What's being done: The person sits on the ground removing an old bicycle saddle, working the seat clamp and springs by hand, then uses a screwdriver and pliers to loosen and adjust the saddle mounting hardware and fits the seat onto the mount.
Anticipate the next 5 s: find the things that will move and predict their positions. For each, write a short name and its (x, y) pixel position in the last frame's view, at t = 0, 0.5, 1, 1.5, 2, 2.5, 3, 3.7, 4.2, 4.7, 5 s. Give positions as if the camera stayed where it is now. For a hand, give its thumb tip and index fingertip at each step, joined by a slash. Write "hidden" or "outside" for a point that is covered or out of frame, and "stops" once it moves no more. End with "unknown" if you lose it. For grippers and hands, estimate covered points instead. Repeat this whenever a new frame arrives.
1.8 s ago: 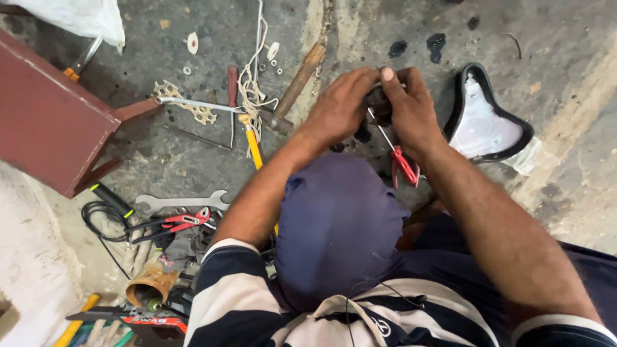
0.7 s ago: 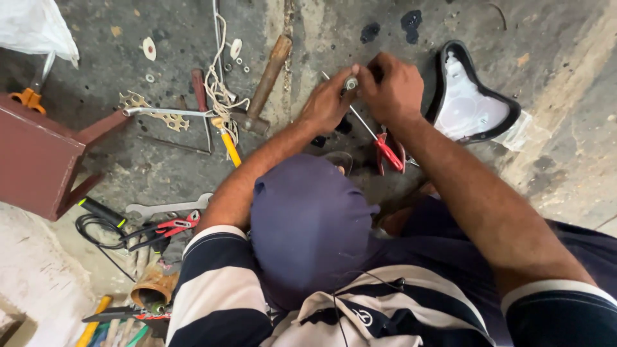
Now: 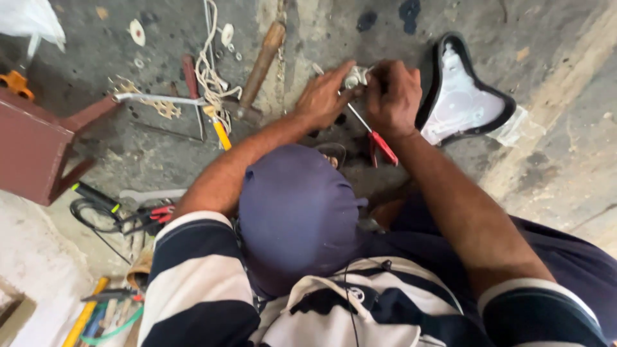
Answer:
metal saddle rail frame with springs and clamp: (358, 77) (347, 72) (355, 68) (358, 68) (349, 66) (339, 70) (332, 67) (325, 58) stops
black bicycle saddle with white underside: (461, 99) (461, 99) (461, 99) (461, 99) (461, 99) (449, 102) (439, 115) (441, 114) (433, 103) (441, 97) (440, 98)
left hand: (363, 87)/(351, 54) (351, 79)/(350, 60) (361, 75)/(357, 63) (371, 73)/(362, 68) (360, 45)/(351, 71) (345, 41)/(328, 74) (315, 90)/(314, 45) (301, 43)/(301, 30) (310, 46)/(308, 32) (307, 46)/(312, 39) (314, 72)/(300, 63)
right hand: (363, 57)/(374, 53) (339, 52)/(352, 55) (346, 34)/(352, 35) (344, 28)/(348, 29) outside/(402, 9) (419, 81)/(486, 40) (422, 85)/(460, 69) (447, 72)/(459, 71) (452, 62)/(454, 61) (467, 57)/(468, 56) (446, 67)/(463, 54)

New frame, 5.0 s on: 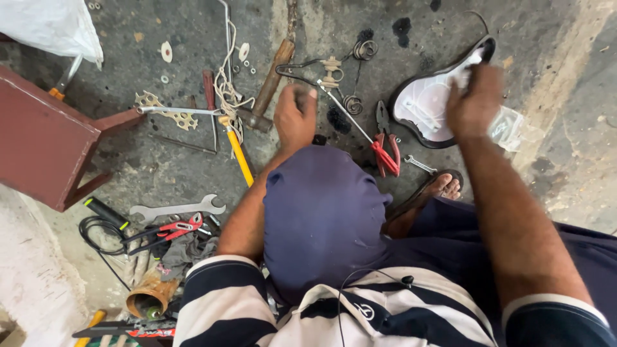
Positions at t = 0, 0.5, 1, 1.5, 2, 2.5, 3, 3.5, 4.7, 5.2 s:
metal saddle rail frame with springs and clamp: (331, 73) (327, 75) (330, 80) (328, 84) (331, 86) (333, 84) (334, 85) (335, 84) (341, 87) (345, 97)
long screwdriver with bright red handle: (366, 136) (392, 132) (461, 75) (450, 68) (449, 70) (455, 68) (454, 75) (446, 78) (471, 71) (468, 79)
left hand: (320, 87)/(307, 80) (319, 90)/(320, 53) (327, 92)/(326, 60) (321, 104)/(303, 82) (320, 105)/(300, 93) (335, 98)/(303, 90) (334, 94)/(308, 86) (336, 94)/(310, 84) (335, 100)/(307, 79) (333, 88)/(324, 83)
right hand: (442, 71)/(455, 58) (400, 145)/(401, 132) (485, 92)/(482, 72) (472, 86)/(466, 66) (474, 86)/(469, 68) (481, 87)/(478, 70) (480, 83)/(465, 83) (469, 92)/(463, 84) (493, 73)/(481, 72) (495, 82)/(483, 81)

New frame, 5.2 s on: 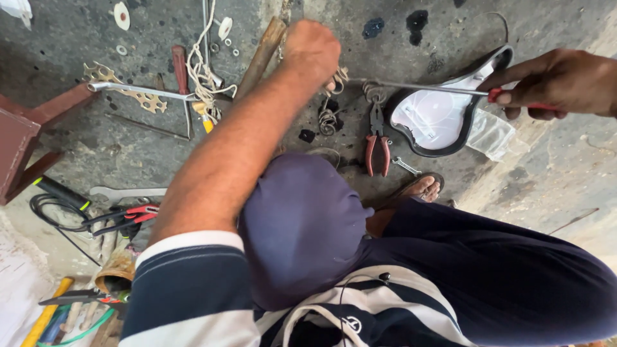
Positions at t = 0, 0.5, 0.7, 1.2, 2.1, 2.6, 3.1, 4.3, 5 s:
metal saddle rail frame with springs and clamp: (337, 80) (335, 85) (335, 85) (334, 89) (331, 89) (333, 89) (332, 90) (333, 100) (332, 98)
long screwdriver with bright red handle: (471, 93) (470, 107) (473, 111) (457, 119) (435, 138) (443, 140) (443, 127) (459, 127) (458, 142)
left hand: (325, 67)/(316, 59) (322, 89)/(313, 70) (323, 90)/(311, 68) (325, 99)/(306, 69) (330, 103)/(305, 79) (327, 103)/(307, 75) (327, 103)/(306, 73) (327, 109)/(306, 90) (336, 114)/(318, 73)
right hand: (497, 98)/(485, 90) (491, 113)/(480, 106) (492, 119)/(482, 110) (476, 126)/(463, 115) (443, 154)/(434, 138) (452, 147)/(445, 135) (454, 130)/(446, 127) (475, 137)/(467, 125) (485, 170)/(474, 142)

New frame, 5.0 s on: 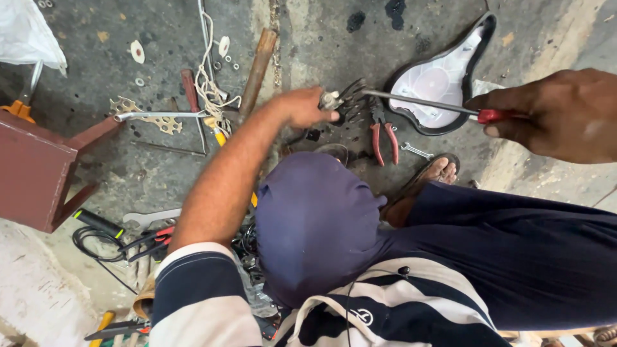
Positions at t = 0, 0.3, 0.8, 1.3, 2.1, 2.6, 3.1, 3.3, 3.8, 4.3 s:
metal saddle rail frame with springs and clamp: (334, 100) (334, 94) (335, 95) (335, 94) (330, 100) (326, 101) (328, 98) (328, 92) (319, 84) (320, 86)
long screwdriver with bright red handle: (463, 111) (473, 107) (464, 111) (468, 106) (436, 124) (417, 124) (419, 135) (436, 114) (401, 151) (410, 140)
left hand: (340, 114)/(317, 81) (331, 106)/(308, 83) (338, 103)/(325, 88) (337, 103)/(322, 84) (334, 106)/(320, 92) (329, 104)/(322, 100) (334, 102)/(319, 91) (334, 95)/(323, 80) (319, 76)/(323, 95) (320, 95)/(313, 94)
right hand: (496, 132)/(479, 108) (504, 131)/(487, 108) (491, 130)/(478, 112) (498, 126)/(483, 103) (465, 145)/(457, 122) (440, 149)/(429, 130) (440, 160)/(429, 135) (464, 127)/(457, 104) (430, 163)/(419, 145) (440, 79)/(475, 63)

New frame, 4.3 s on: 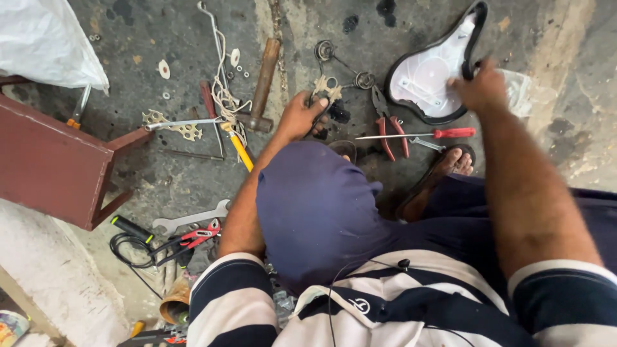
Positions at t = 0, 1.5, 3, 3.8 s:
metal saddle rail frame with springs and clamp: (328, 91) (329, 87) (353, 56) (393, 105)
black bicycle saddle with white underside: (435, 75) (435, 43) (374, 77) (367, 82)
left hand: (328, 98)/(323, 100) (326, 121)/(315, 101) (377, 19)/(340, 18) (337, 98)/(331, 82)
right hand: (444, 71)/(478, 53) outside (340, 63)/(380, 3) (381, 118)/(404, 91)

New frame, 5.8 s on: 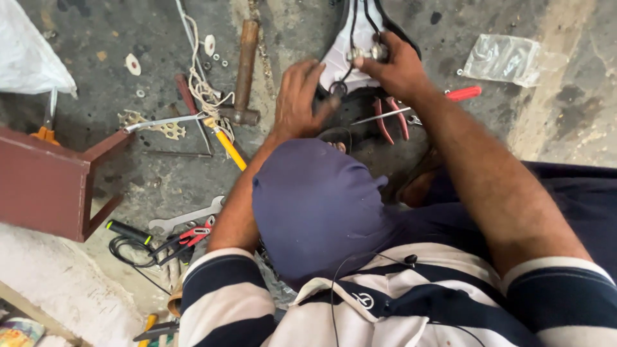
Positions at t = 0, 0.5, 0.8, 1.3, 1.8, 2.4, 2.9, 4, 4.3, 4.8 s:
metal saddle rail frame with springs and clamp: (364, 54) (368, 46) (372, 44) (374, 42) (373, 42) (372, 40) (369, 39) stops
black bicycle saddle with white underside: (364, 48) (369, 39) (370, 37) (370, 36) (370, 36) (365, 29) stops
left hand: (341, 101)/(327, 59) (347, 93)/(344, 65) (349, 93)/(347, 65) (346, 84)/(352, 64) (343, 87)/(350, 57) (349, 86)/(354, 56) (353, 87)/(352, 57) (343, 80)/(351, 55) (345, 81)/(353, 55) (357, 83)/(348, 43)
right hand: (334, 51)/(356, 21) (397, 43)/outside (378, 88)/(379, 35) (372, 81)/(380, 33) (370, 83)/(379, 32) (373, 65)/(387, 32) (372, 69)/(385, 20) (373, 55)/(389, 31) stops

